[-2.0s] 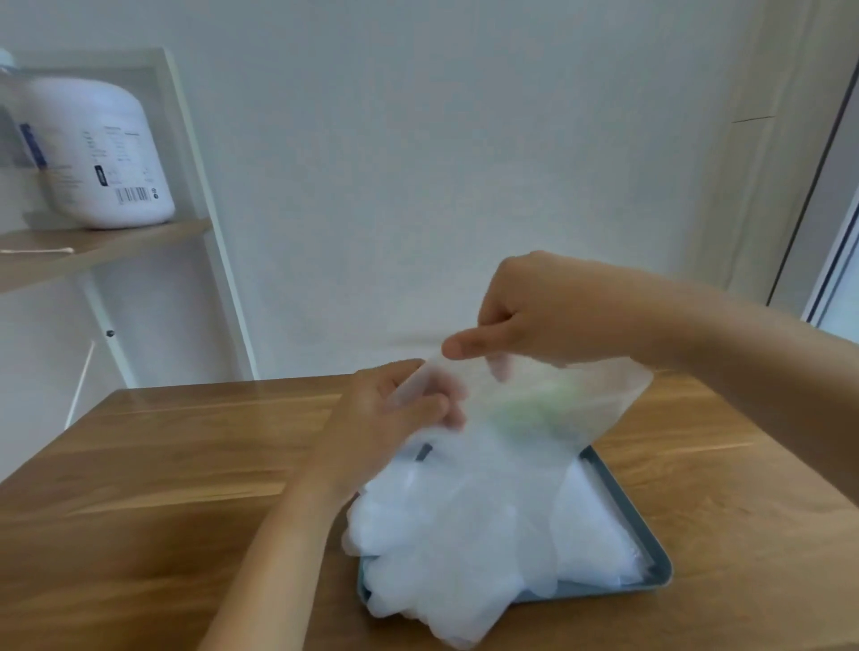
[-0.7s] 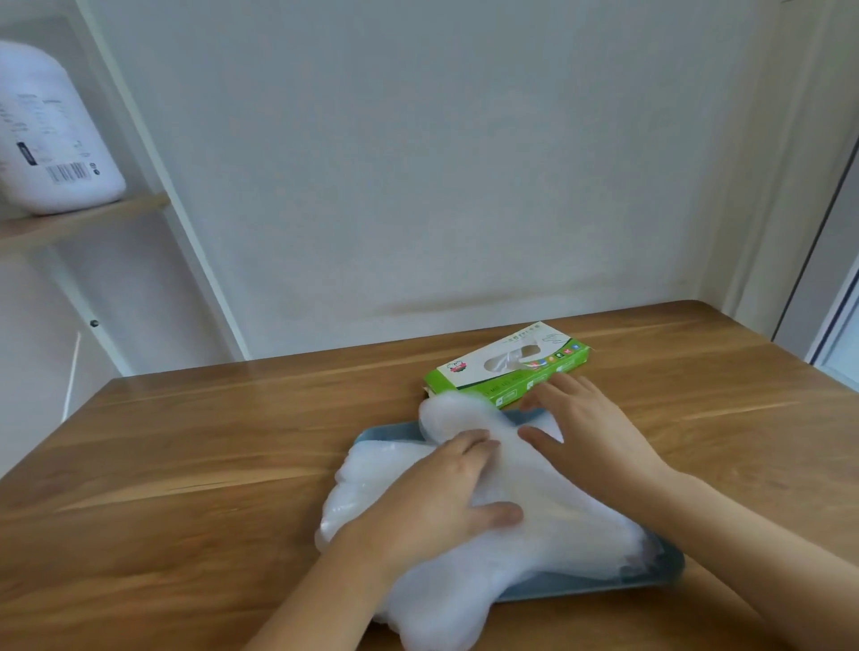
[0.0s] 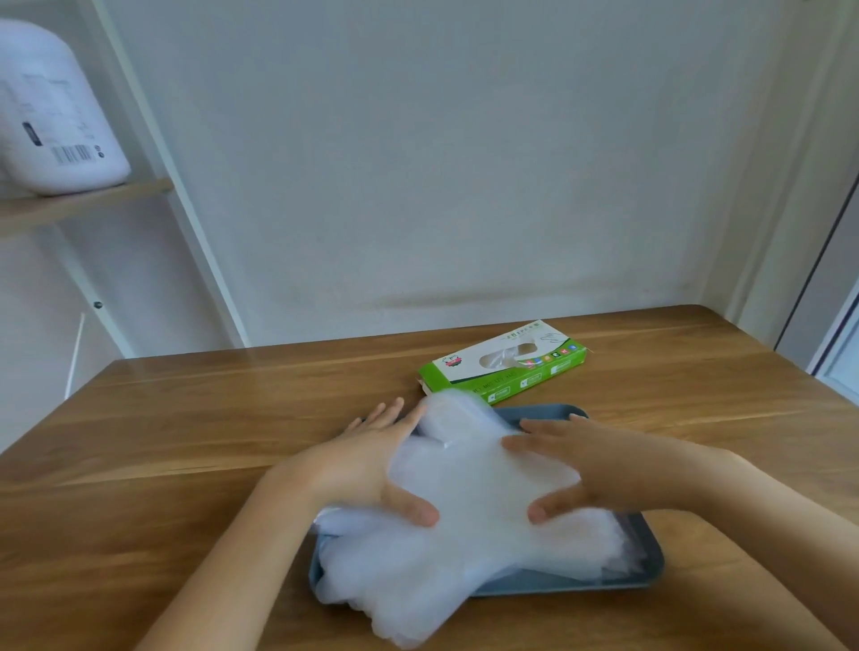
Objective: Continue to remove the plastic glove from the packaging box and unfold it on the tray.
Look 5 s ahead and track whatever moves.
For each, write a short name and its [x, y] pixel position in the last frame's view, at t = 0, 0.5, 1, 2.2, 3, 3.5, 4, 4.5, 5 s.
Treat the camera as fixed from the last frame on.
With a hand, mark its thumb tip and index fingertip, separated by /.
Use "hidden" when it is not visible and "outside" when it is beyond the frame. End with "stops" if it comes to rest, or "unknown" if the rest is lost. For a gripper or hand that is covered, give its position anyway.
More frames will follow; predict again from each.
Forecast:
green and white glove box: [505, 364] [505, 364] [505, 364] [505, 364] [546, 361] [520, 351] [528, 354] [499, 363] [499, 363]
clear plastic glove: hidden hidden hidden [517, 328] [540, 335] [539, 315] [553, 289] [579, 300] [503, 409]
left hand: [439, 515]/[425, 394] [473, 386]/[472, 360] [475, 383]/[483, 368] [476, 383]/[483, 369] [552, 352]/[545, 317] [552, 371]/[540, 349] [546, 363]/[529, 367] [526, 326]/[491, 288] [488, 325]/[500, 335]
right hand: [521, 505]/[496, 427] [497, 361]/[488, 341] [499, 343]/[492, 349] [520, 292]/[518, 303] [573, 294]/[553, 300] [574, 291]/[554, 290] [609, 195]/[584, 214] [570, 193]/[584, 251] [550, 264]/[489, 320]

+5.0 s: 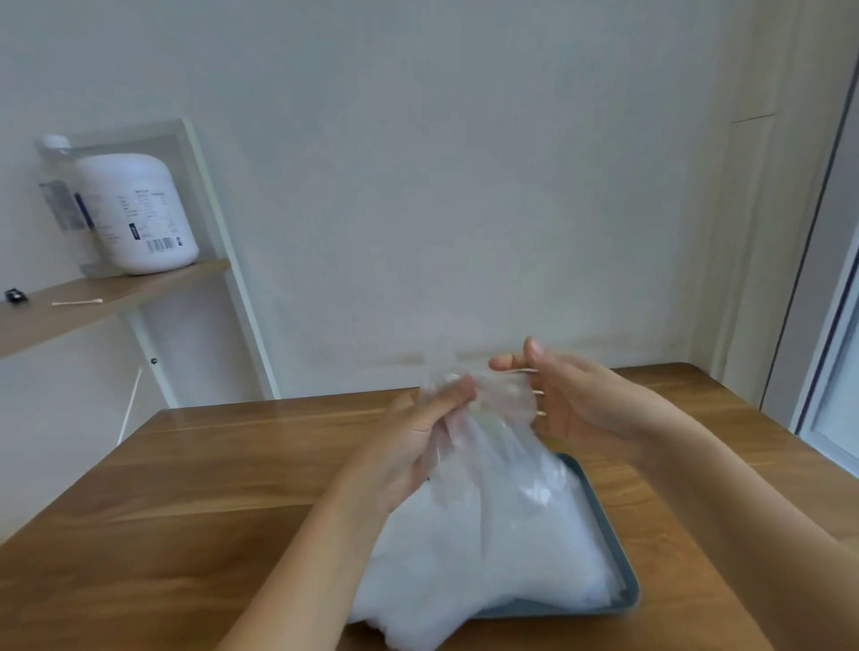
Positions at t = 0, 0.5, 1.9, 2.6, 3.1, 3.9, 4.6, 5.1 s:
clear plastic glove: [490, 450] [435, 475] [468, 538] [468, 538] [468, 538] [468, 538] hidden hidden
clear plastic glove: hidden hidden [488, 390] [488, 390] [488, 390] [511, 378] [425, 517] [458, 530]
left hand: [479, 382]/[491, 390] [383, 425]/[379, 443] [522, 564]/[488, 475] [412, 533]/[407, 473] [471, 424]/[477, 422] [481, 377]/[471, 349] [378, 441]/[368, 457] [412, 477]/[396, 482]
right hand: [518, 339]/[480, 378] [493, 385]/[494, 400] [484, 517]/[462, 475] [515, 555]/[490, 482] [495, 402]/[498, 380] [507, 342]/[500, 348] [494, 439]/[483, 459] [536, 476]/[533, 492]

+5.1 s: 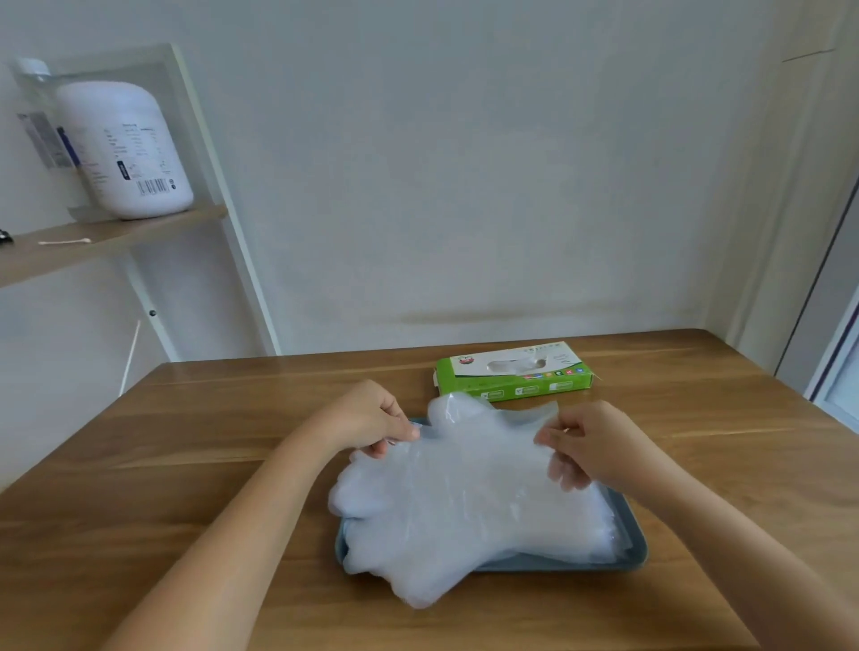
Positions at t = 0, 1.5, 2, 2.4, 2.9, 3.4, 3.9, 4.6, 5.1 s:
clear plastic glove: [463, 486] [479, 501] [479, 501] [479, 501] [479, 501] [479, 501] hidden hidden hidden
clear plastic glove: hidden hidden hidden hidden hidden [513, 317] [529, 360] [433, 396] [477, 403]
left hand: [418, 433]/[402, 436] [490, 513]/[477, 421] [450, 409]/[451, 388] [475, 393]/[479, 375] [473, 391]/[483, 377] [474, 389]/[483, 382] [506, 314]/[510, 309] [410, 343]/[424, 352] [377, 300]/[412, 292]
right hand: [546, 435]/[542, 450] [525, 536]/[502, 442] [515, 427]/[509, 395] [508, 364]/[487, 365] [505, 375]/[506, 372] [530, 264]/[526, 270] [499, 284]/[492, 297] [459, 484]/[437, 389] [459, 328]/[484, 344]

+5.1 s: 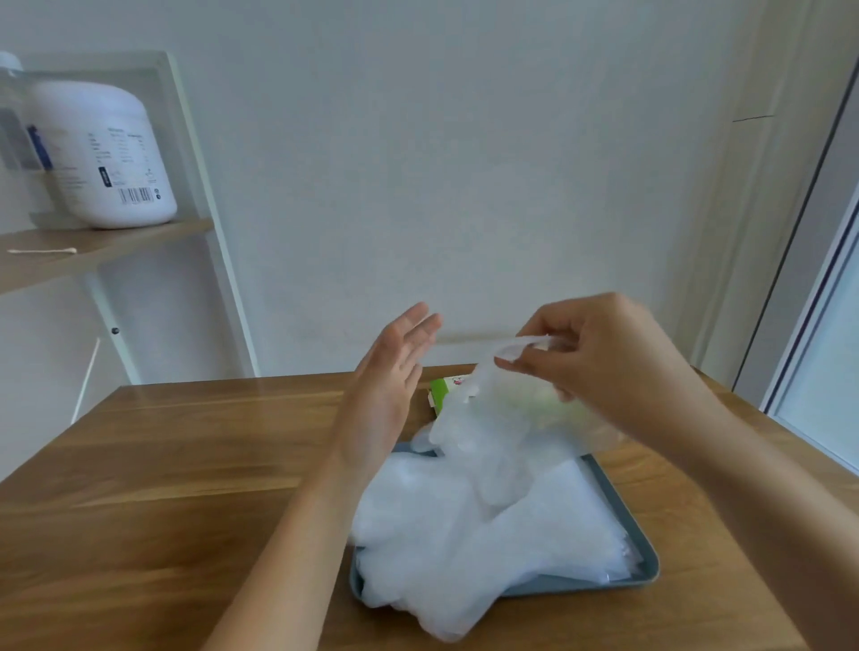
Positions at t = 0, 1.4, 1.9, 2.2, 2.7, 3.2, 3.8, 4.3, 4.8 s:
clear plastic glove: [503, 423] [470, 519] [482, 526] stops
clear plastic glove: hidden hidden hidden hidden hidden hidden hidden [502, 374] [520, 355]
left hand: [411, 320]/[430, 312] [477, 432]/[465, 435] [539, 544]/[504, 445] [537, 564]/[502, 445] [477, 550]/[468, 465] [484, 396]/[487, 384] [482, 419]/[487, 399] stops
right hand: [495, 349]/[519, 365] [538, 464]/[567, 494] [564, 441]/[593, 459] [528, 541]/[499, 468] [532, 444]/[528, 437] [503, 391]/[501, 390] [515, 397]/[520, 392] [516, 348]/[522, 343] [524, 319]/[520, 327]

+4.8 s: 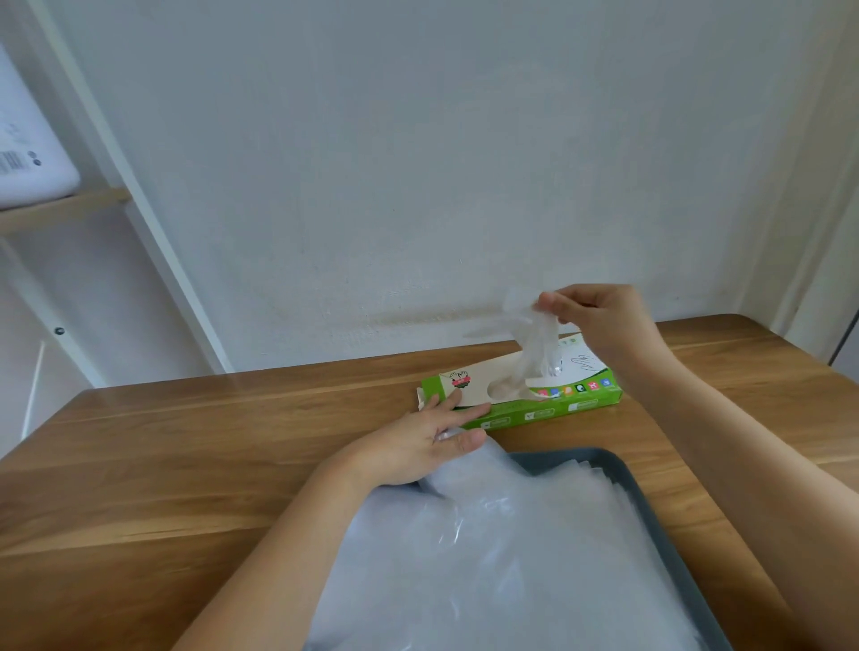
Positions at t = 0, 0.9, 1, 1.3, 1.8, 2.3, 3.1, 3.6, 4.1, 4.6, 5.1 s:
clear plastic glove: [534, 342] [482, 353] [491, 358] [474, 370] [451, 422] [478, 386] [430, 285] [420, 357] [455, 498] [482, 642] [432, 566]
clear plastic glove: hidden [517, 386] [517, 390] [492, 394] [459, 448] [500, 417] [656, 423] stops
left hand: [484, 434]/[494, 401] [436, 332]/[461, 339] [426, 333]/[457, 335] [420, 323]/[434, 345] [442, 316]/[422, 373] [450, 330]/[454, 324] [352, 262]/[364, 274] [332, 447]/[372, 407] [156, 512]/[248, 373] [388, 590]/[420, 474] [260, 442]/[252, 445]
right hand: [538, 293]/[533, 304] [522, 292]/[515, 278] [540, 287]/[530, 276] [525, 275]/[525, 293] [467, 343]/[471, 346] [464, 348]/[453, 335] [504, 299]/[485, 327] [492, 287]/[482, 287] [435, 373]/[261, 272] [447, 399]/[287, 290] [527, 429]/[461, 412]

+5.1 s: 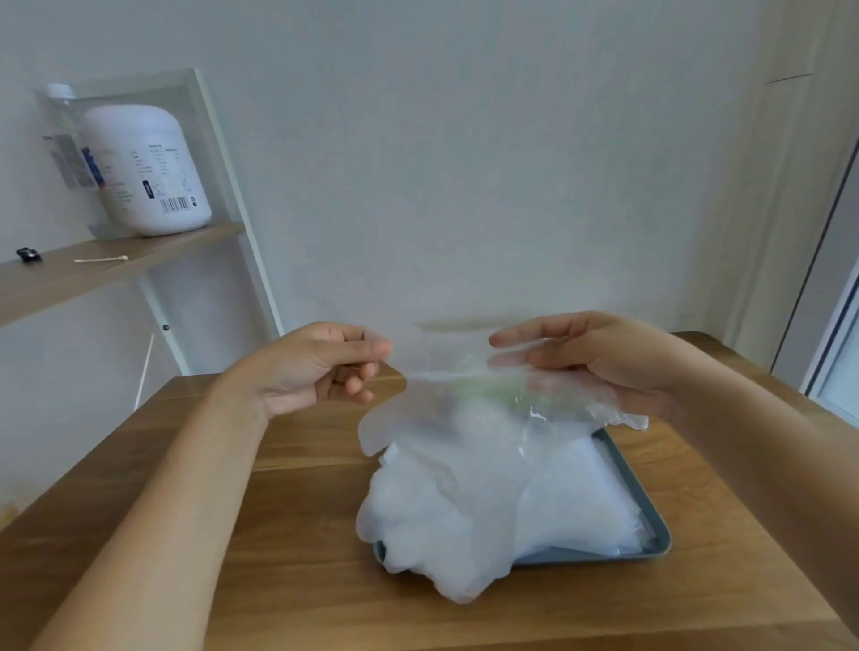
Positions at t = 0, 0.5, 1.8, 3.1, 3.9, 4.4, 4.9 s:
clear plastic glove: [483, 423] [491, 490] [464, 431] [493, 498] stops
clear plastic glove: [607, 400] [607, 400] [607, 400] [607, 400] [607, 400] [588, 356] [536, 427]
left hand: [402, 353]/[388, 363] [463, 396]/[454, 402] [415, 430]/[425, 400] [545, 524]/[506, 435] [528, 527]/[478, 439] [511, 440]/[477, 395] [456, 427]/[471, 368]
right hand: [532, 367]/[496, 353] [549, 437]/[535, 423] [523, 412]/[499, 380] [530, 511]/[499, 445] [562, 400]/[589, 357] [570, 335]/[565, 349] [520, 330]/[518, 359]

